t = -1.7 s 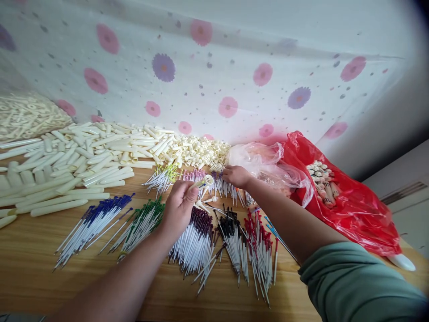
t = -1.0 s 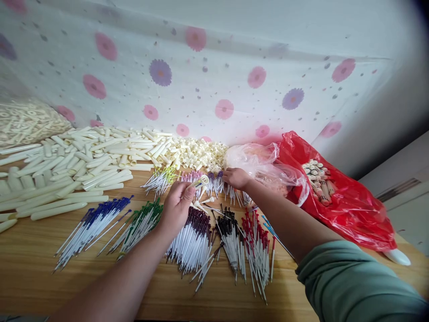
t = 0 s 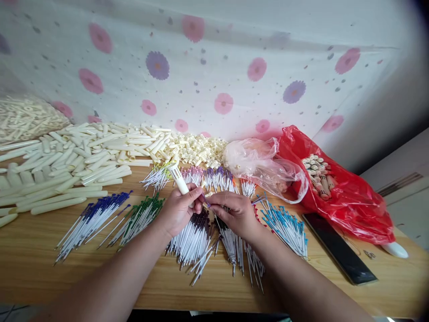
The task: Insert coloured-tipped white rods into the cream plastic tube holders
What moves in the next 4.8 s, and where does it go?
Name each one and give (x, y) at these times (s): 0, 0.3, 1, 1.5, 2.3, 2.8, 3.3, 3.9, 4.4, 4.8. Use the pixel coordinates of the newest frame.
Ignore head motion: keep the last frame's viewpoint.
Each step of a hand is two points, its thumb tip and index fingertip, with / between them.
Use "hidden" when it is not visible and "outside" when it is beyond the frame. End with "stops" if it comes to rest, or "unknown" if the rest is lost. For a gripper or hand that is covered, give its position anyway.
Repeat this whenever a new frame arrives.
cream plastic tube holder: (180, 181) (194, 190) (203, 207) (204, 207) (211, 197) (209, 189) (207, 186) (199, 185) (192, 184) (192, 185)
purple-tipped white rod: (206, 205) (218, 204) (229, 214) (231, 212) hidden hidden hidden hidden hidden hidden
orange-tipped white rod: hidden hidden hidden hidden hidden hidden hidden (232, 193) (206, 205) (212, 203)
left hand: (204, 190)/(200, 196) (211, 197)/(207, 203) (216, 201)/(211, 208) (212, 201)/(211, 206) (209, 200)/(208, 192) (204, 191)/(202, 189) (200, 188)/(201, 188) (207, 193)/(207, 197) (212, 199)/(208, 201) (214, 201)/(211, 201)
right hand: (211, 208)/(206, 205) (233, 207)/(227, 204) (244, 226)/(239, 223) (244, 223)/(239, 221) (228, 200)/(227, 203) (244, 183)/(239, 184) (252, 188)/(249, 189) (237, 199)/(230, 198) (203, 223)/(196, 222) (226, 198)/(225, 189)

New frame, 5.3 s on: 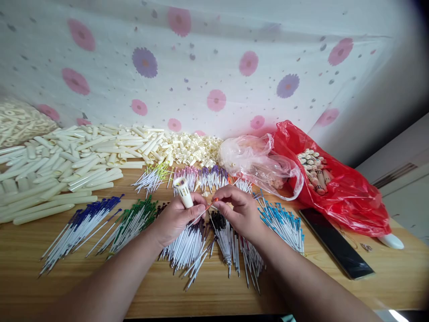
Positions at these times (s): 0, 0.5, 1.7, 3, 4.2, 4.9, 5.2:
cream plastic tube holder: (184, 192) (196, 210) (203, 201) (24, 257) hidden (164, 202) (162, 205)
orange-tipped white rod: (204, 210) (238, 218) hidden hidden hidden hidden hidden
blue-tipped white rod: hidden hidden hidden (99, 232) (140, 222) (183, 212) (187, 213)
left hand: (206, 205)/(206, 209) (210, 203)/(208, 207) (200, 205)/(204, 195) (28, 262)/(32, 267) unknown
right hand: (215, 202)/(216, 203) (258, 228)/(260, 236) (222, 206)/(218, 208) (119, 212)/(119, 216) (166, 215)/(161, 220) (193, 210)/(189, 209) (194, 211)/(192, 204)

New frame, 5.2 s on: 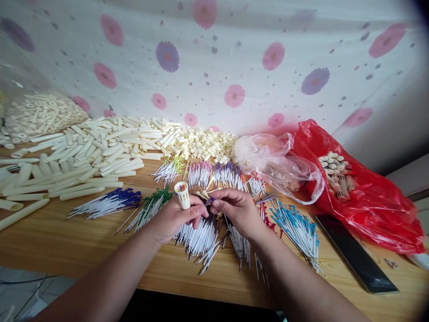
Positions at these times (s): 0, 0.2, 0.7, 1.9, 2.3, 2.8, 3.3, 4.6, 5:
cream plastic tube holder: (183, 195) (185, 199) (187, 206) (205, 253) (206, 255) (205, 247) (169, 196) (186, 211) (194, 218)
blue-tipped white rod: (206, 205) (204, 208) (215, 216) hidden hidden hidden hidden hidden hidden
green-tipped white rod: hidden hidden hidden hidden (133, 219) (142, 211) (199, 192) (220, 227) (217, 231)
left hand: (205, 207)/(205, 217) (206, 209)/(205, 218) (200, 197)/(199, 203) (210, 259)/(202, 265) (210, 260)/(200, 265) (210, 254)/(203, 259) (193, 197)/(196, 200) (201, 200)/(199, 206) (204, 215)/(202, 220)
right hand: (213, 204)/(210, 198) (210, 204)/(209, 203) (252, 235)/(244, 232) (141, 190)/(140, 188) (152, 202)/(146, 209) (160, 196)/(158, 202) (208, 191)/(208, 188) (263, 242)/(254, 247) (249, 250)/(234, 249)

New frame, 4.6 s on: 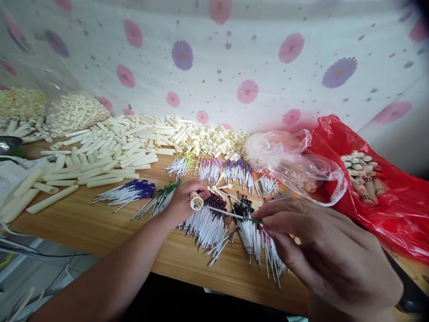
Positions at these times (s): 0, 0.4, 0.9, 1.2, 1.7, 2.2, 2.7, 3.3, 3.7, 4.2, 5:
cream plastic tube holder: (196, 202) (204, 210) (207, 214) (206, 213) (204, 227) (206, 217) (217, 204) (218, 203) (216, 192) (199, 179) (212, 192)
green-tipped white rod: (231, 215) (228, 219) (225, 217) (224, 219) (218, 231) hidden hidden hidden hidden hidden hidden
left hand: (211, 193)/(208, 198) (214, 208)/(212, 213) (221, 229)/(213, 219) (200, 216)/(213, 219) (198, 229)/(209, 233) (205, 222)/(207, 226) (209, 206)/(207, 213) (213, 203)/(206, 210) (208, 197)/(204, 204) (204, 186)/(195, 192) (215, 205)/(210, 206)
right hand: (276, 233)/(267, 236) (261, 240)/(245, 238) (244, 225)/(230, 222) (246, 231)/(231, 230) (241, 255)/(223, 267) (230, 237)/(215, 239) (231, 203)/(229, 204) (233, 199)/(232, 204) (229, 192)/(223, 194) (231, 205)/(225, 207) (234, 199)/(231, 206)

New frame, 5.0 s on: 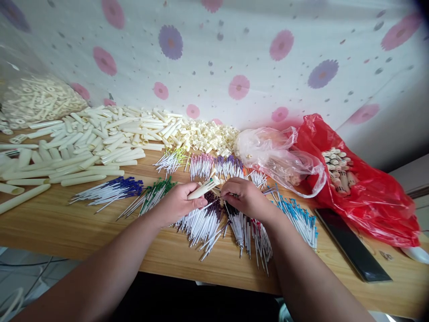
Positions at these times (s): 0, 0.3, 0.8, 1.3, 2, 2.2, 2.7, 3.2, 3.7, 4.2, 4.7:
cream plastic tube holder: (204, 188) (204, 188) (199, 184) (199, 198) (206, 211) (207, 212) (210, 200) (210, 194) (210, 188) (208, 192) (208, 188)
black-tipped white rod: (227, 207) (222, 200) (206, 200) (241, 206) (233, 219) (228, 218) hidden hidden hidden hidden hidden
left hand: (208, 200)/(202, 202) (207, 202)/(203, 204) (207, 198)/(200, 199) (207, 201)/(208, 202) (212, 213)/(211, 217) (213, 213)/(211, 218) (208, 203)/(209, 202) (206, 197)/(201, 199) (206, 194)/(200, 198) (205, 199)/(204, 191) (206, 195)/(203, 192)
right hand: (226, 195)/(223, 201) (215, 195)/(217, 194) (208, 198)/(207, 196) (287, 219)/(286, 216) (247, 230)/(241, 232) (238, 227)/(230, 228) (228, 201)/(223, 204) (224, 194)/(223, 201) (237, 185)/(234, 187) (227, 198)/(219, 200) (226, 196)/(215, 197)

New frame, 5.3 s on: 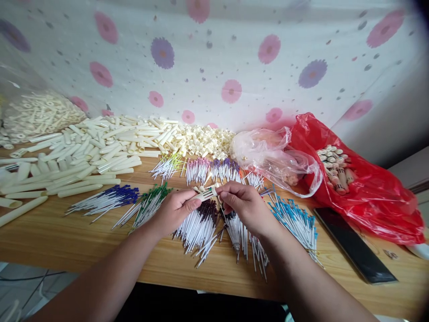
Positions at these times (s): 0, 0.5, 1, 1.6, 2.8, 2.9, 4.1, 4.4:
cream plastic tube holder: (206, 193) (205, 194) (208, 199) (203, 193) (192, 183) (191, 184) (200, 199) (201, 202)
thin purple metal tool: (265, 193) (265, 193) (265, 193) (265, 193) (265, 193) (261, 192) (237, 204) (238, 205)
left hand: (202, 200)/(195, 210) (201, 199)/(191, 210) (202, 204)/(197, 212) (198, 199)/(196, 201) (189, 190)/(194, 188) (189, 192)/(195, 190) (198, 203)/(205, 195) (199, 205)/(208, 200)
right hand: (219, 193)/(213, 198) (217, 194)/(214, 195) (217, 195)/(219, 198) (219, 196)/(211, 193) (261, 176)/(257, 175) (266, 185)/(258, 186) (236, 212)/(238, 211) (235, 215)/(235, 214)

